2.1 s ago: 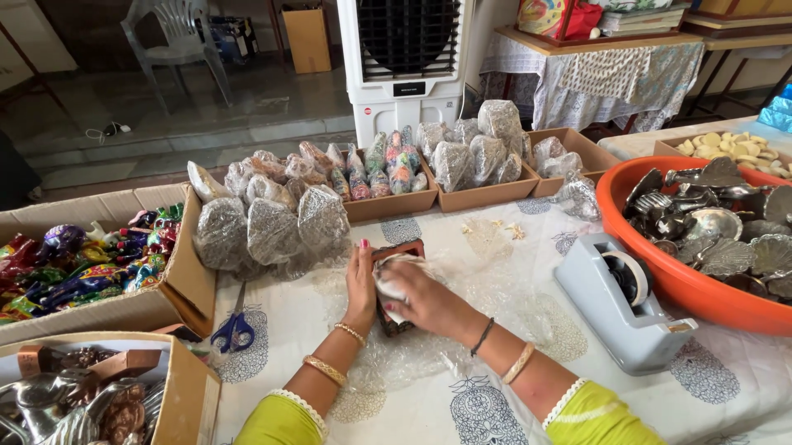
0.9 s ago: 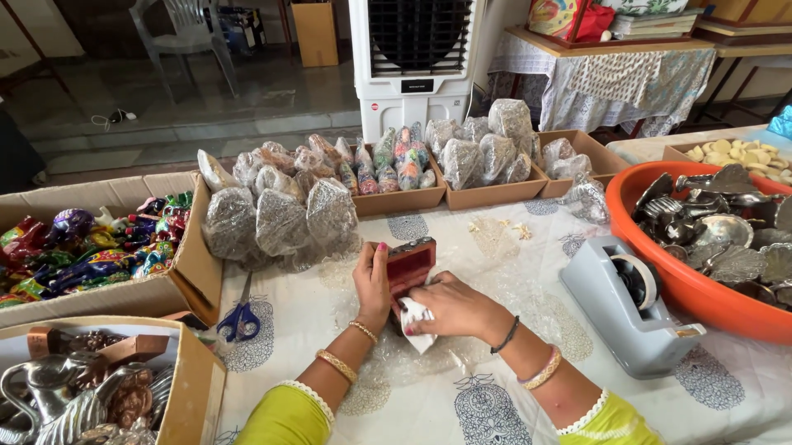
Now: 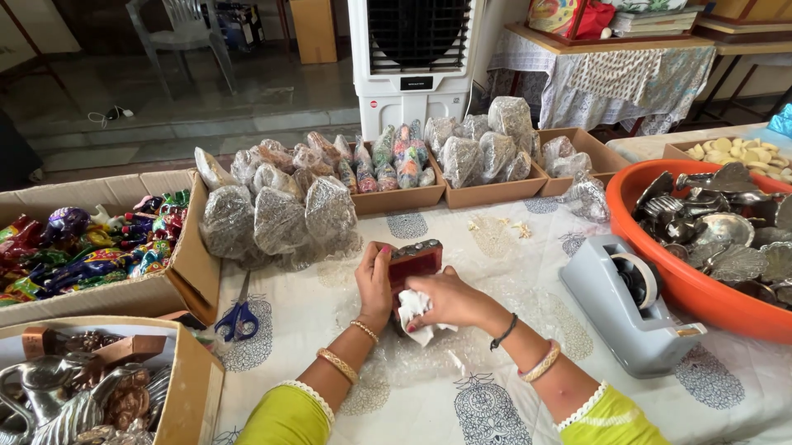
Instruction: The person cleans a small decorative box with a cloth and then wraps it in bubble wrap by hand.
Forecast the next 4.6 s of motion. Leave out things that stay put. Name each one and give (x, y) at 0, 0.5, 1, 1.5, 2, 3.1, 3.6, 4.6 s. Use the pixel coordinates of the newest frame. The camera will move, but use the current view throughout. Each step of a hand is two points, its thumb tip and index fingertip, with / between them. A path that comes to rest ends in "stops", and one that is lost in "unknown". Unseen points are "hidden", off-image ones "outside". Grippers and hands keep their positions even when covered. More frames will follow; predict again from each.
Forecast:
small decorative box with red lining: (415, 282) (424, 301) (425, 295) (426, 300) (431, 305) (424, 276) (448, 253) (426, 274)
white cloth: (420, 316) (440, 251) (473, 242) (519, 236) (539, 245) stops
left hand: (385, 250)/(393, 256) (391, 251)/(397, 257) (394, 251)/(402, 252) (415, 309)/(426, 259) (406, 335)/(437, 276) (404, 293)/(409, 254) (398, 277)/(398, 257) (396, 313)/(390, 256)
right hand: (410, 330)/(413, 297) (441, 240)/(444, 221) (471, 244)/(476, 217) (511, 253)/(520, 218) (469, 259)/(465, 243) (434, 288)/(431, 245) (452, 261)/(455, 225) (443, 290)/(402, 275)

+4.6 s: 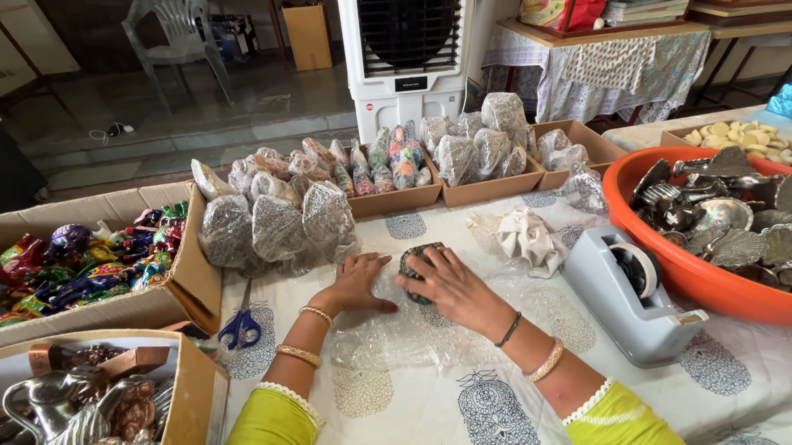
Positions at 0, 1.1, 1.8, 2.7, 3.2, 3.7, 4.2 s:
small decorative box with red lining: (421, 272) (431, 288) (432, 289) (431, 291) (440, 297) (440, 298) (442, 306)
clear bubble wrap sheet: (427, 321) (427, 321) (440, 321) (452, 314) (475, 312) (476, 310) (488, 311)
left hand: (395, 313)/(387, 256) (392, 308)/(389, 265) (378, 276)/(372, 255) (377, 254)/(373, 225) (445, 279)/(440, 239) (437, 283)/(442, 257) (458, 305)/(458, 271)
right hand: (439, 287)/(397, 274) (446, 311)/(429, 249) (446, 311)/(429, 252) (446, 315)/(426, 255) (454, 273)/(447, 244) (452, 248)/(449, 251) (492, 270)/(507, 253)

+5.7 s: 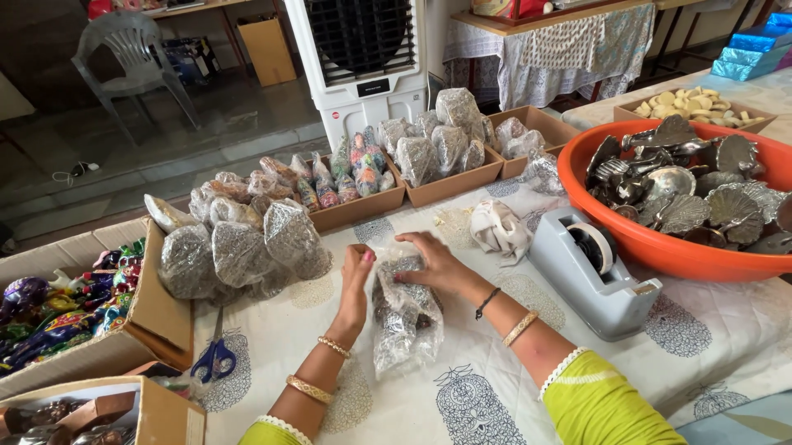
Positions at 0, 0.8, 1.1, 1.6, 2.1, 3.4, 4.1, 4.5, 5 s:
small decorative box with red lining: (406, 304) (419, 317) (415, 315) (408, 305) (406, 310) (396, 313) (392, 315) (391, 317) (383, 318)
clear bubble wrap sheet: (407, 311) (411, 319) (406, 318) (404, 306) (409, 308) (399, 309) (391, 315) (388, 317) (379, 326)
left hand: (376, 262)/(372, 255) (392, 278)/(388, 267) (406, 317)/(396, 276) (403, 287)/(391, 250) (421, 295)/(388, 248) (404, 285)/(380, 251) (400, 282)/(398, 267) (400, 280)/(385, 279) (388, 277)/(370, 259)
right hand: (396, 280)/(397, 239) (409, 286)/(413, 281) (405, 282)/(409, 273) (397, 265)/(412, 257) (412, 261)/(409, 259) (438, 302)/(408, 258) (418, 285)/(408, 268) (409, 273)/(406, 263) (408, 276)/(403, 260)

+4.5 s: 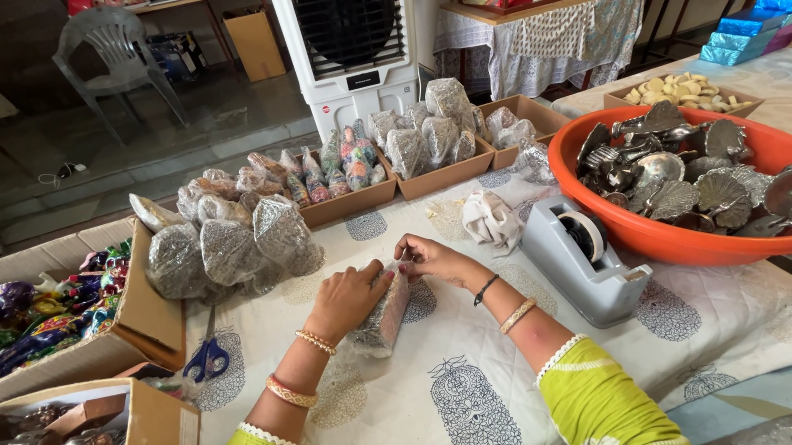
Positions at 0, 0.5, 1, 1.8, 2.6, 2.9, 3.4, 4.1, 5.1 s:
left hand: (391, 276)/(376, 276) (378, 274)/(360, 257) (372, 265)/(362, 236) (383, 264)/(377, 239) (379, 268)/(370, 247) (364, 272)/(362, 248) (368, 275)/(365, 262) (379, 269)/(375, 260) (371, 297)/(371, 273)
right hand: (400, 269)/(397, 260) (399, 273)/(393, 257) (393, 260)/(393, 248) (391, 260)/(397, 243) (387, 277)/(378, 249) (386, 280)/(371, 254) (391, 272)/(377, 255) (391, 265)/(390, 260) (387, 276)/(387, 268)

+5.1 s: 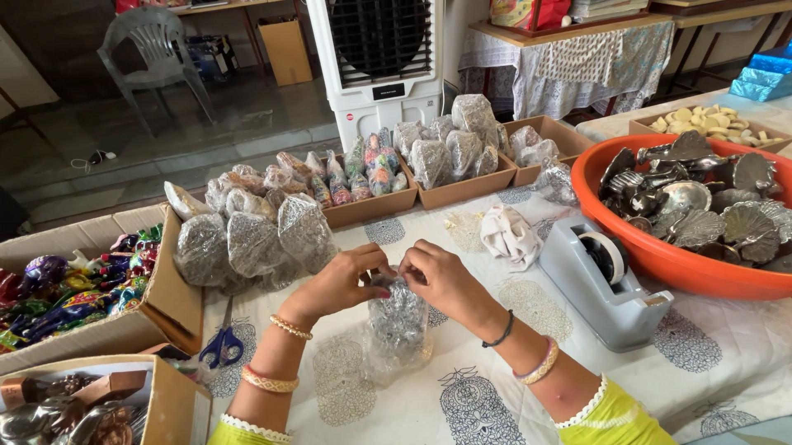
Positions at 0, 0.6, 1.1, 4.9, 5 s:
small decorative box with red lining: (398, 316) (394, 314) (395, 308) (401, 297) (400, 296)
clear bubble wrap sheet: (398, 325) (394, 322) (394, 318) (400, 308) (398, 307)
left hand: (390, 298)/(392, 275) (390, 288)/(392, 262) (390, 283)/(403, 261) stops
right hand: (406, 279)/(407, 271) (413, 288)/(393, 274) (403, 279)/(414, 257) unknown

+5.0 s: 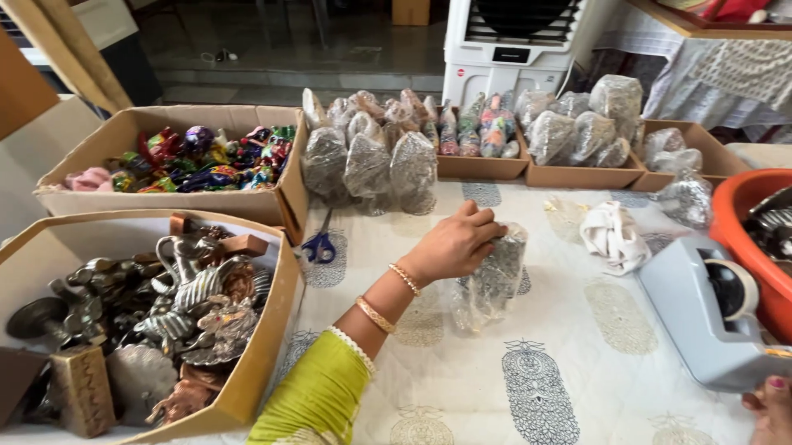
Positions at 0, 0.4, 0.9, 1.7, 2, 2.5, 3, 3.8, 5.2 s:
small decorative box with red lining: (495, 266) (500, 269) (497, 271) (494, 275) (493, 275) (495, 271) (493, 266) (493, 266) (476, 256)
clear bubble wrap sheet: (490, 276) (494, 280) (494, 281) (491, 284) (491, 285) (491, 282) (491, 280) (490, 277) (477, 260)
left hand: (491, 249)/(505, 231) (495, 253)/(507, 237) (495, 256)/(502, 241) (496, 261)/(501, 240) (495, 266)/(499, 241) (495, 261)/(498, 239) (493, 261)/(496, 229) (487, 243)/(486, 220) (455, 248)/(477, 246)
right hand: (770, 374)/(767, 384) (699, 383)/(704, 382) (519, 229)/(525, 233) (511, 242)/(521, 232) (520, 249)/(519, 238) (529, 245)/(531, 237) (516, 253)/(516, 224) (511, 250)/(514, 222) (487, 292)/(485, 264)

